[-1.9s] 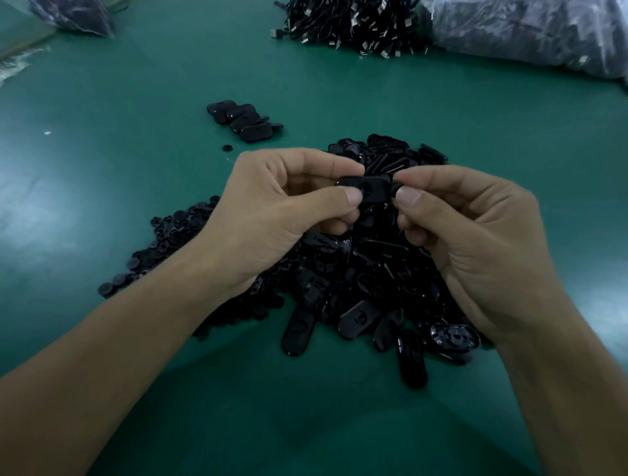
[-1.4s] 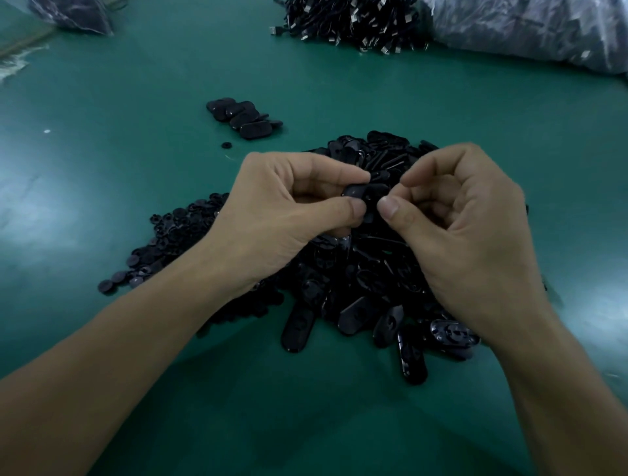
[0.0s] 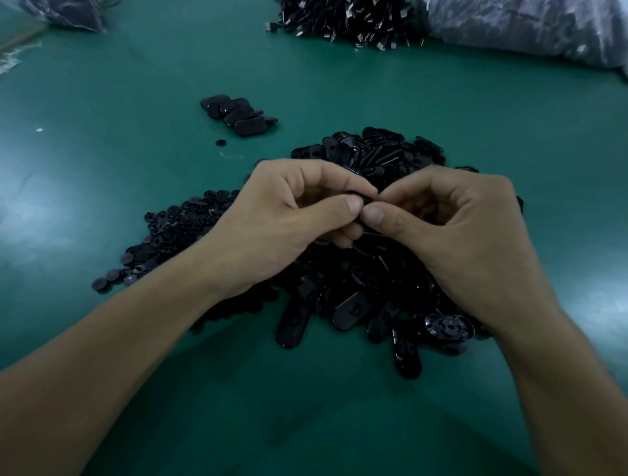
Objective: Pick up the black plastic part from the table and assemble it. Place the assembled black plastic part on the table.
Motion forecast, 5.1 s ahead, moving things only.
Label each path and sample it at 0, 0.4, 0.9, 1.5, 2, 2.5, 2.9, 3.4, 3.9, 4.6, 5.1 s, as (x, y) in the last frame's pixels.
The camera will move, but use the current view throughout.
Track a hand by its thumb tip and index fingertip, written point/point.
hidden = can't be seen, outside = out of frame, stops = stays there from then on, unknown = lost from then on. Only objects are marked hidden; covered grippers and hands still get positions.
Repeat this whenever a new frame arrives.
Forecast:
black oval plastic shell: (359, 206) (357, 203) (358, 206) (357, 210) (355, 210) (353, 208) (353, 212) (349, 203) (251, 101) (248, 107) (245, 113)
black oval plastic shell: hidden hidden hidden hidden hidden hidden hidden hidden hidden (380, 190) (358, 203)
left hand: (354, 205)/(374, 197) (360, 207)/(363, 193) (355, 209)/(362, 195) (360, 215)/(364, 199) (359, 213)/(362, 201) (355, 217)/(362, 202) (353, 217)/(358, 208) (359, 210)/(349, 205) (248, 93)/(243, 92) (315, 94)/(310, 112) (363, 171)/(354, 204)
right hand: (361, 206)/(374, 200) (361, 213)/(364, 204) (364, 213)/(366, 207) (362, 217)/(368, 207) (359, 217)/(365, 209) (359, 213)/(365, 205) (363, 214)/(361, 204) (363, 207)/(362, 189) (373, 225)/(378, 200) (385, 189)/(384, 188) (370, 208)/(371, 196)

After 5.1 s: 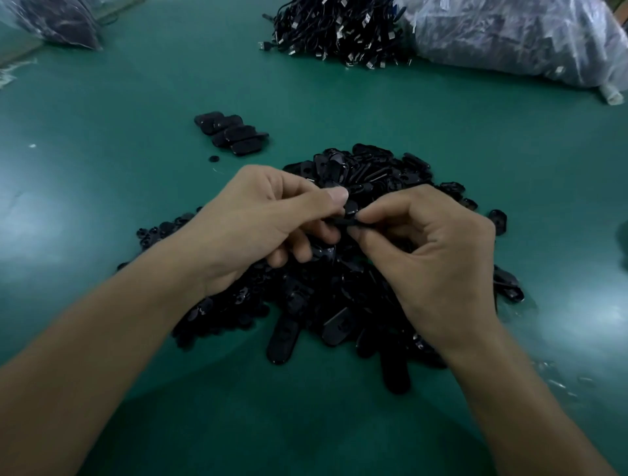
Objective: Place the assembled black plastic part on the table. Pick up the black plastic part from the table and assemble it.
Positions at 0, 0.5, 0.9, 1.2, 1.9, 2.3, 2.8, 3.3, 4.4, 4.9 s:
black oval plastic shell: (345, 222) (324, 191) (284, 162) (279, 165) (289, 174) (288, 175) (290, 176) (329, 196) (348, 205) (350, 209)
small round black button: hidden hidden hidden hidden hidden hidden (276, 224) (373, 203) (354, 209) (361, 206)
left hand: (349, 192)/(341, 222) (312, 193)/(315, 181) (281, 167)/(270, 158) (275, 167)/(271, 157) (282, 173)/(282, 162) (282, 173)/(283, 163) (286, 176)/(285, 165) (326, 202)/(322, 187) (342, 224)/(343, 198) (346, 229)/(347, 201)
right hand: (357, 226)/(358, 215) (346, 232)/(351, 222) (267, 257)/(273, 250) (248, 257)/(259, 248) (265, 262)/(265, 259) (246, 273)/(254, 254) (280, 228)/(270, 237) (378, 209)/(375, 195) (357, 211)/(355, 204) (354, 209)/(367, 198)

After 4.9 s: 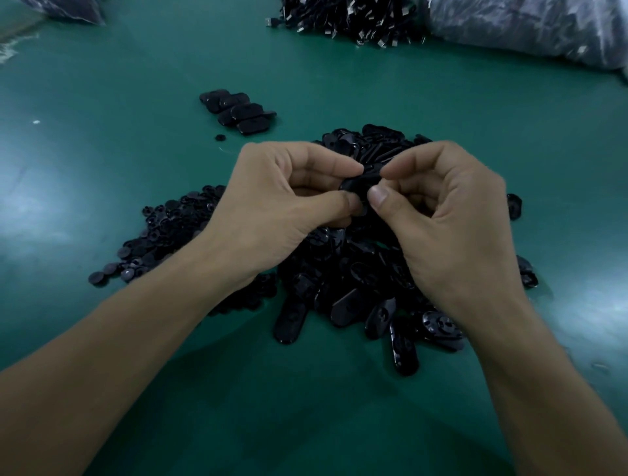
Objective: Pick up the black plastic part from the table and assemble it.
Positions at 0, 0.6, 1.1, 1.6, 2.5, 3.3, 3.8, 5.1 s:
black oval plastic shell: (362, 185) (360, 196) (346, 196) (352, 206) (359, 197) (360, 209) (353, 199) (356, 200)
left hand: (357, 206)/(359, 177) (355, 208)/(360, 198) (349, 200)/(350, 198) (349, 208)/(352, 205) (347, 209)/(356, 191) (352, 225)/(366, 205) (347, 210)/(353, 195) (356, 208)/(354, 192)
right hand: (366, 185)/(381, 173) (359, 205)/(378, 202) (358, 214)/(360, 215) (351, 219)/(349, 207) (362, 201)/(394, 193) (373, 218)/(376, 222) (359, 205)/(354, 182) (355, 207)/(361, 200)

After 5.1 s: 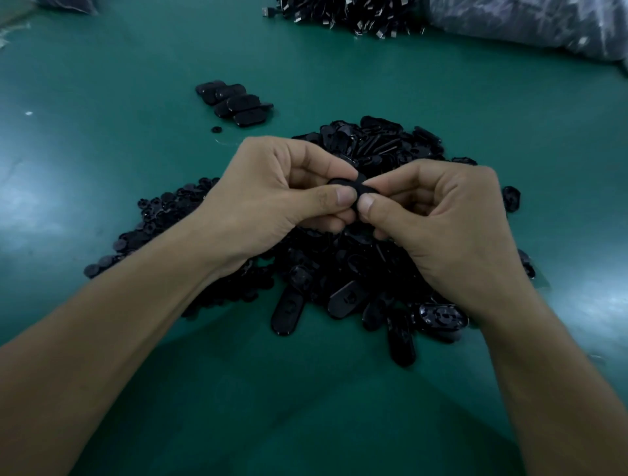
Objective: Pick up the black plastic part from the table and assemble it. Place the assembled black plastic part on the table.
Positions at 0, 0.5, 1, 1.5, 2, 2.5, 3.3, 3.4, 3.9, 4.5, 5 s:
black oval plastic shell: (353, 190) (352, 192) (351, 190) (349, 192) (301, 137) (249, 100) (260, 105) (261, 105) (271, 109) stops
black oval plastic shell: hidden hidden hidden hidden hidden hidden hidden hidden (414, 194) (360, 181) (276, 123)
left hand: (353, 199)/(352, 183) (357, 202)/(355, 185) (350, 199)/(355, 184) (348, 197)/(349, 192) (297, 134)/(293, 134) (240, 93)/(242, 95) (299, 108)/(299, 114) (320, 129)/(318, 137) (316, 138)/(311, 151) (356, 173)/(353, 186) (269, 126)/(249, 117)
right hand: (353, 198)/(359, 191) (353, 201)/(357, 190) (352, 196)/(356, 191) (358, 194)/(354, 183) (370, 202)/(380, 167) (382, 211)/(387, 194) (417, 183)/(413, 163) (403, 185)/(406, 170) (399, 203)/(402, 175) (336, 213)/(370, 149) (254, 232)/(266, 222)

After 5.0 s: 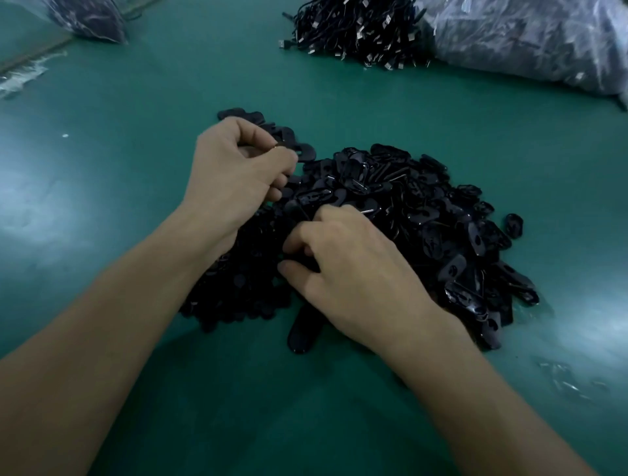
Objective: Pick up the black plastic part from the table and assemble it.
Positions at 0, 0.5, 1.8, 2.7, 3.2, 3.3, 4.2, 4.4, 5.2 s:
black oval plastic shell: (296, 153) (304, 155) (377, 204) (382, 225) (371, 226) (370, 225) (381, 220) stops
small round black button: hidden (280, 240) (388, 202) hidden hidden hidden hidden hidden hidden
left hand: (290, 155)/(272, 147) (298, 159)/(303, 144) (365, 216)/(377, 190) (373, 234)/(389, 217) (368, 233)/(372, 223) (364, 232)/(368, 222) (379, 223)/(380, 209) (377, 226)/(380, 209) (374, 228)/(378, 212)
right hand: (274, 254)/(284, 244) (277, 235)/(279, 243) (395, 203)/(406, 179) (378, 225)/(408, 232) (379, 230)/(379, 229) (373, 227)/(377, 222) (383, 219)/(387, 214) (382, 222)/(390, 217) (382, 223)/(392, 221)

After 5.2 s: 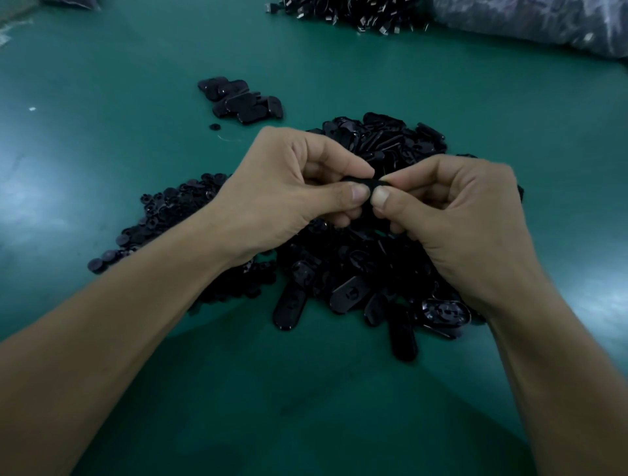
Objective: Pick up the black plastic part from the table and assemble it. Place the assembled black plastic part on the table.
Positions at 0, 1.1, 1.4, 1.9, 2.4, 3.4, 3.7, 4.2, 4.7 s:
black oval plastic shell: (367, 188) (329, 156) (260, 93) (240, 88) (244, 91) (255, 101) (255, 101) (255, 101) hidden
black oval plastic shell: hidden hidden hidden (398, 211) (399, 186) (363, 171) (362, 170) (335, 179) (281, 132)
left hand: (362, 197)/(367, 180) (325, 161)/(321, 143) (248, 92)/(249, 78) (253, 85)/(240, 77) (283, 110)/(299, 114) (346, 182)/(359, 161) (342, 178)/(354, 159) (340, 154)/(346, 146) (280, 117)/(263, 116)
right hand: (371, 191)/(381, 188) (376, 190)/(380, 159) (371, 211)/(384, 181) (380, 206)/(386, 198) (384, 183)/(388, 197) (373, 184)/(384, 159) (374, 183)/(386, 163) (361, 183)/(361, 145) (239, 265)/(257, 243)

